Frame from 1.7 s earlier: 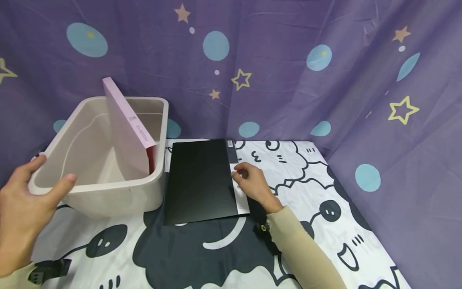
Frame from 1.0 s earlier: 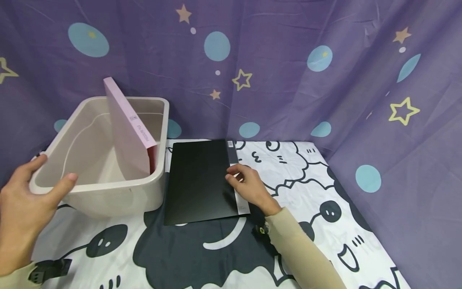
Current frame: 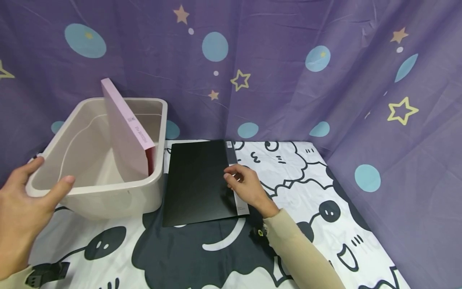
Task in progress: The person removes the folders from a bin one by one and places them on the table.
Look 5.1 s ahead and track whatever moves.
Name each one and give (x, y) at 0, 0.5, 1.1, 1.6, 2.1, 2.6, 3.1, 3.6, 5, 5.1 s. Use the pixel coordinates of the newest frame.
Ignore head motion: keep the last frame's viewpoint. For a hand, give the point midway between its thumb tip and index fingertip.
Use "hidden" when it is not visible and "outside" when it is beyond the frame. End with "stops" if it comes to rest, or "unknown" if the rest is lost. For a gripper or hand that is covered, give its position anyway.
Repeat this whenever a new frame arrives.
right hand: (219, 174) (220, 173) (217, 172) (213, 167) (207, 159) (200, 149) (192, 140) (178, 131) (135, 123) (133, 123)

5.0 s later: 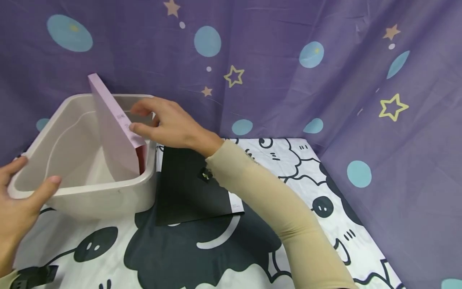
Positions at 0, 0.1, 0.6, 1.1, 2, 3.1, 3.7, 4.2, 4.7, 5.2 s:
pink folder: (115, 135) (115, 135) (115, 135) (115, 135) (115, 135) (118, 132) (122, 131) (124, 129) (127, 130) (129, 127)
right hand: (125, 120) (123, 121) (107, 123) (104, 129) (112, 131) (119, 130) (125, 130) (134, 122) (132, 122) (139, 118)

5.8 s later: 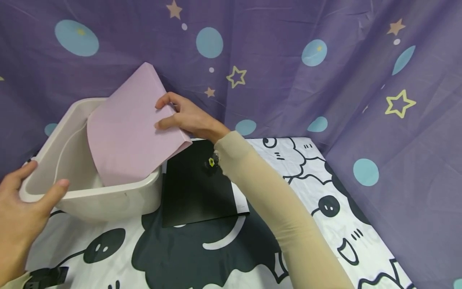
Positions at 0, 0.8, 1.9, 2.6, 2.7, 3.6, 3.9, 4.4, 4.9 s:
pink folder: (135, 128) (136, 128) (137, 128) (143, 125) (144, 125) (152, 122) (155, 121) (160, 121) (166, 118)
right hand: (152, 118) (153, 117) (155, 116) (164, 113) (166, 113) (177, 112) (181, 112) (187, 111) (193, 109)

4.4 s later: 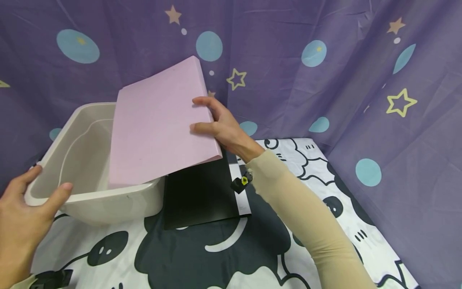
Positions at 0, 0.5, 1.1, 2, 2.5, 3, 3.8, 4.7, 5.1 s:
pink folder: (161, 124) (167, 122) (173, 122) (184, 122) (192, 124) (199, 125) (213, 127) (226, 133) (233, 137)
right hand: (187, 115) (193, 113) (200, 113) (213, 114) (222, 116) (230, 119) (244, 121) (255, 128) (261, 132)

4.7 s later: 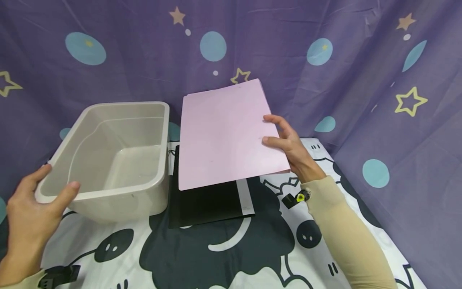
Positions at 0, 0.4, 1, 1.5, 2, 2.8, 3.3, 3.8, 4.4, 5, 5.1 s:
pink folder: (229, 133) (237, 137) (242, 146) (249, 151) (255, 153) (265, 157) (273, 158) (278, 161) (283, 164) stops
right hand: (259, 128) (265, 132) (269, 140) (274, 144) (280, 147) (289, 151) (295, 151) (299, 152) (303, 154) stops

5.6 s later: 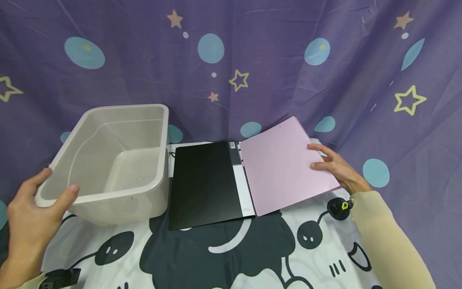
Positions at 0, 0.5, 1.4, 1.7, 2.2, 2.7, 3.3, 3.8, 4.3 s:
right hand: (304, 156) (305, 158) (307, 163) (307, 164) (306, 168) (305, 170) stops

